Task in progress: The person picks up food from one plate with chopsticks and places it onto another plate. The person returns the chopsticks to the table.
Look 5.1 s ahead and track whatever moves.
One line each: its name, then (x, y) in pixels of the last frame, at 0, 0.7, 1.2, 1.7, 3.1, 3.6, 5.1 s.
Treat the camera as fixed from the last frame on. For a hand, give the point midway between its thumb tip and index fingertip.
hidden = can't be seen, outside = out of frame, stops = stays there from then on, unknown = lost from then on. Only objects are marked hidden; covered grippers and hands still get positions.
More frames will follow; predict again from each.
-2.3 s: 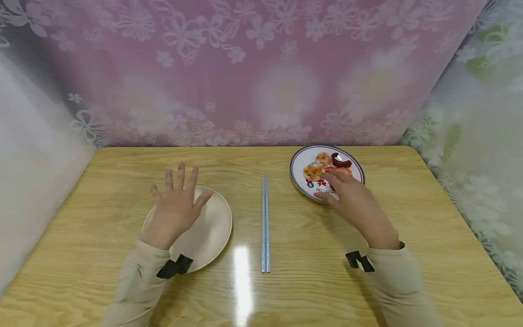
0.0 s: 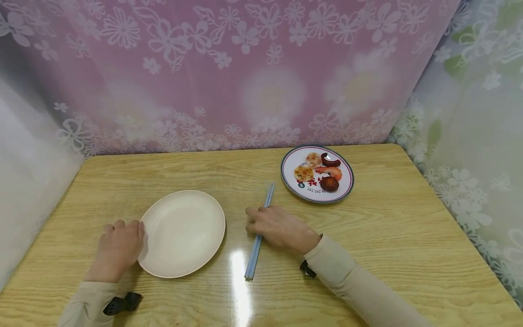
pair of light blue chopsticks: (260, 232) (263, 216) (278, 200) (341, 177) (347, 185) (345, 183) (338, 186)
right hand: (263, 229) (263, 208) (273, 186) (333, 164) (344, 175) (342, 174) (333, 173)

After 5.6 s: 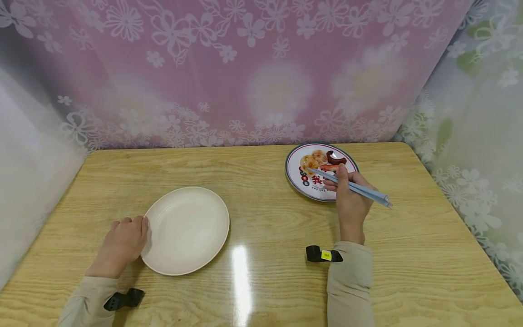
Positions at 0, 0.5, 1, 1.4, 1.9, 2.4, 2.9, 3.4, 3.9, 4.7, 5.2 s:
pair of light blue chopsticks: (348, 185) (348, 185) (347, 184) (343, 183) (340, 183) (335, 182) (327, 182) (315, 182) (296, 185) (252, 200) (231, 212)
orange-glazed lotus root slice: (309, 164) (308, 163) (306, 162) (303, 162) (299, 161) (294, 160) (287, 160) (275, 162) (255, 166) (215, 184) (195, 199)
right hand: (343, 171) (341, 170) (340, 168) (337, 168) (332, 166) (327, 167) (318, 166) (305, 170) (285, 174) (240, 195) (220, 210)

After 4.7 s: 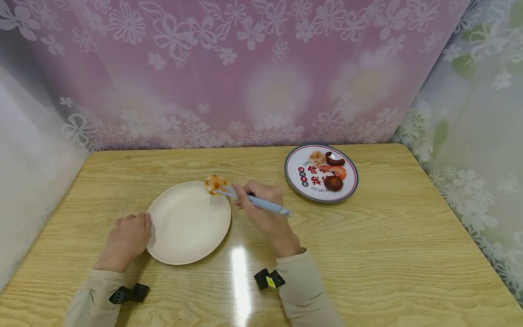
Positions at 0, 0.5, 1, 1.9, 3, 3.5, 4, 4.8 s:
pair of light blue chopsticks: (252, 200) (231, 212) (219, 220) (216, 221) (221, 217) (240, 204) (270, 192) (343, 184)
orange-glazed lotus root slice: (216, 184) (196, 199) (189, 209) (187, 215) stops
right hand: (240, 195) (220, 210) (211, 220) (205, 223) (210, 218) (228, 201) (257, 184) (335, 169)

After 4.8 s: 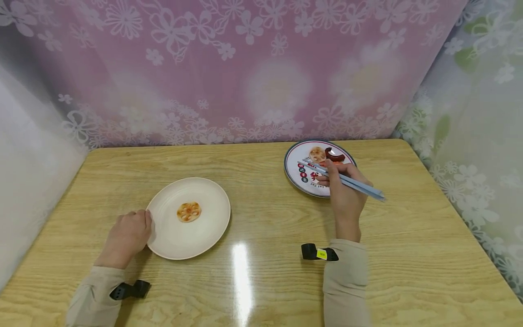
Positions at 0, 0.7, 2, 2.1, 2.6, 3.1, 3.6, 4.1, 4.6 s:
pair of light blue chopsticks: (342, 179) (363, 168) (364, 178) (365, 179) (368, 183) (369, 181) (364, 181) (357, 180) (355, 180)
dark red octopus tentacle: (333, 157) (332, 156) (335, 166) (335, 166) (335, 163) (333, 160) (328, 157) (320, 155) (317, 155)
right hand: (334, 165) (360, 156) (362, 165) (363, 167) (367, 167) (370, 166) (364, 164) (356, 162) (352, 163)

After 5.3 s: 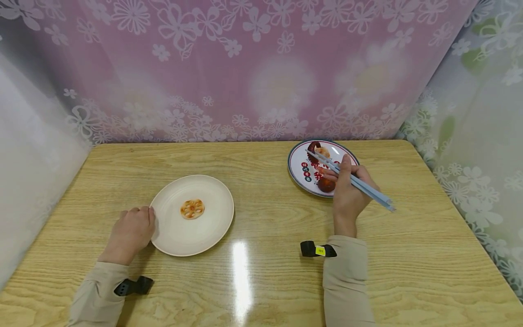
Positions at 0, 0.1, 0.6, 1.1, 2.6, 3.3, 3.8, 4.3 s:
pair of light blue chopsticks: (350, 179) (347, 179) (339, 177) (331, 176) (288, 181) (261, 190) (242, 197) (231, 206)
dark red octopus tentacle: (312, 153) (311, 152) (302, 152) (294, 152) (253, 158) (226, 170) (211, 181) (202, 191)
right hand: (347, 161) (345, 161) (336, 161) (326, 162) (280, 168) (251, 181) (233, 193) (221, 203)

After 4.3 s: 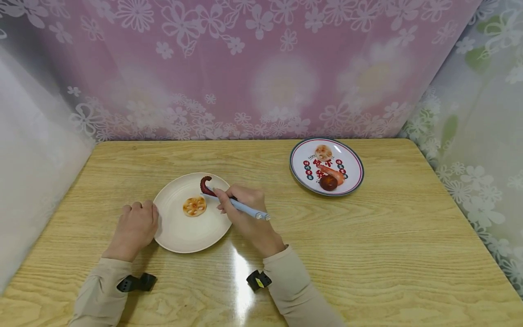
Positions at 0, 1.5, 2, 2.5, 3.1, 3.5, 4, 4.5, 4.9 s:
pair of light blue chopsticks: (234, 203) (234, 204) (235, 202) (249, 194) (266, 186) (288, 179) (345, 175) (350, 180) (352, 176)
right hand: (223, 200) (223, 200) (225, 199) (238, 189) (257, 177) (279, 168) (341, 162) (345, 165) (344, 165)

